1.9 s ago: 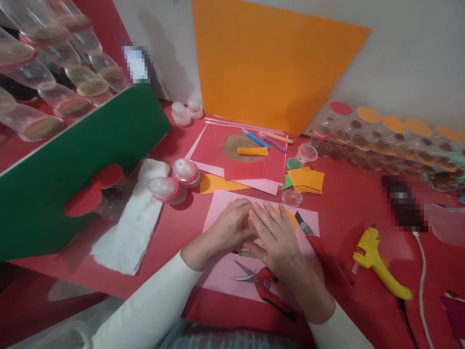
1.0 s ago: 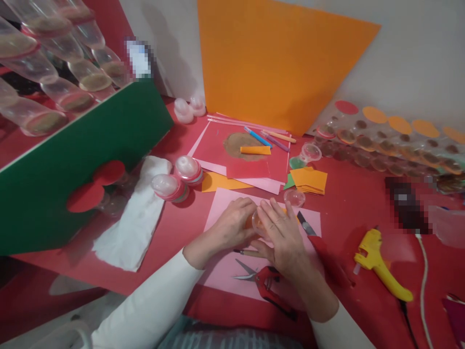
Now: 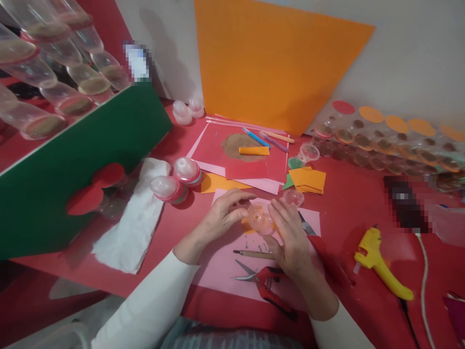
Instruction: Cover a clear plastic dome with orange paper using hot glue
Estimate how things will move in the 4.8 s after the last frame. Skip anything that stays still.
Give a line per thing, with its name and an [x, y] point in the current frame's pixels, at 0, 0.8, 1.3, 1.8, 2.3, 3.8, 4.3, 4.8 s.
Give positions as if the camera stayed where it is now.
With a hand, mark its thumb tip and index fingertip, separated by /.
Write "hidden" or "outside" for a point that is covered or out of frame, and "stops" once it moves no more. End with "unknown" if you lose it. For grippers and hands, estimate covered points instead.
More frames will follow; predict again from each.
clear plastic dome with orange paper attached: [259, 220] [258, 219] [251, 208] [262, 226] [281, 219] [264, 228] [260, 218] [254, 207]
left hand: [255, 215]/[258, 200] [253, 205]/[256, 209] [246, 193]/[240, 208] [248, 209]/[253, 205] [272, 240]/[259, 189] [272, 239]/[268, 206] [271, 234]/[262, 201] [264, 218]/[254, 198]
right hand: [265, 233]/[268, 203] [262, 232]/[268, 207] [275, 220]/[278, 199] [271, 221]/[269, 222] [284, 222]/[277, 214] [275, 225]/[279, 231] [275, 226]/[273, 230] [269, 237]/[261, 232]

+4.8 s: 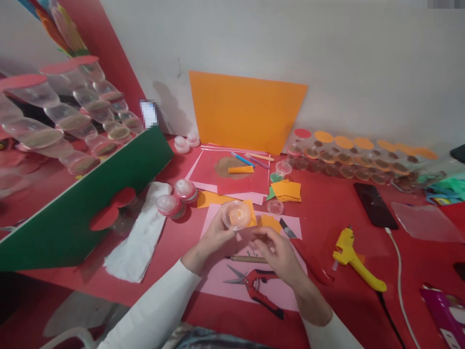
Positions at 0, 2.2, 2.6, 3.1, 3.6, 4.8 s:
clear plastic dome with orange paper attached: [238, 215] [230, 205] [229, 200] [229, 203] [231, 206] hidden
red-handled scissors: [252, 281] [291, 226] [271, 230] [264, 235] [261, 236] [258, 237]
left hand: [245, 223]/[240, 208] [246, 214]/[234, 200] [244, 206]/[231, 195] [243, 206]/[232, 199] [248, 210]/[233, 202] unknown
right hand: [254, 241]/[248, 238] [306, 230]/[280, 231] [264, 245]/[260, 221] [257, 252]/[252, 232] [255, 255]/[251, 242] [248, 248]/[249, 242]

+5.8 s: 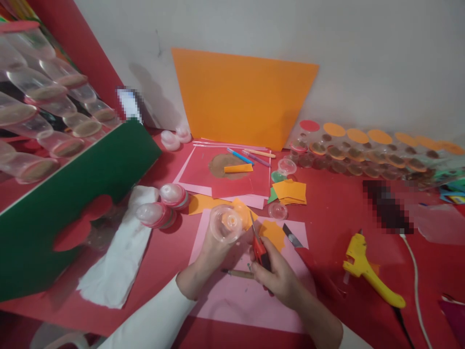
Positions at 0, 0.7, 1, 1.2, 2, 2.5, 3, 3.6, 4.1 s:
clear plastic dome with orange paper attached: [228, 222] [233, 228] [234, 235] [235, 236] [231, 235] [230, 235] [229, 236] [235, 241] [233, 242]
left hand: [246, 226]/[228, 212] [253, 235]/[233, 214] [250, 245]/[234, 216] [250, 246]/[236, 219] [246, 242]/[236, 218] [243, 243]/[235, 218] [242, 245]/[237, 221] [246, 249]/[239, 224] [243, 249]/[239, 225]
right hand: [246, 264]/[249, 256] [253, 263]/[254, 256] [252, 263]/[255, 257] [253, 263]/[256, 259] [255, 267]/[258, 260] [256, 267]/[257, 259] [255, 275]/[254, 259] [261, 277]/[256, 261] [263, 276]/[259, 263]

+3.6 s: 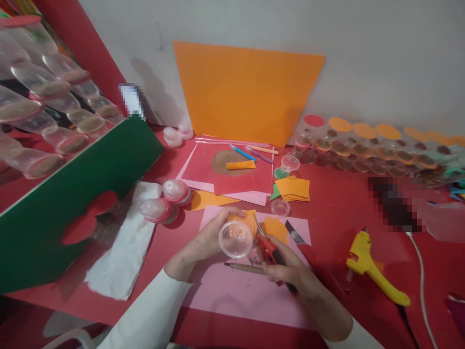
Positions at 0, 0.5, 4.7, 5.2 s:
left hand: [248, 244]/[241, 220] [245, 245]/[241, 221] [250, 239]/[242, 208] [251, 240]/[244, 209]

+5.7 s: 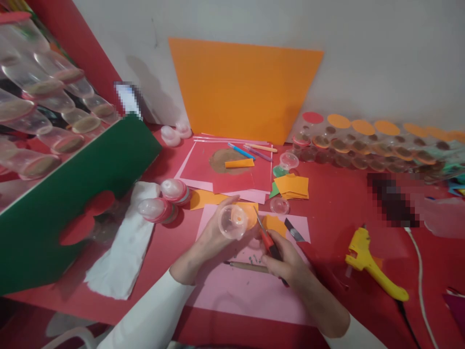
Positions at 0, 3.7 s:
left hand: [251, 228]/[238, 200] [252, 242]/[239, 214]

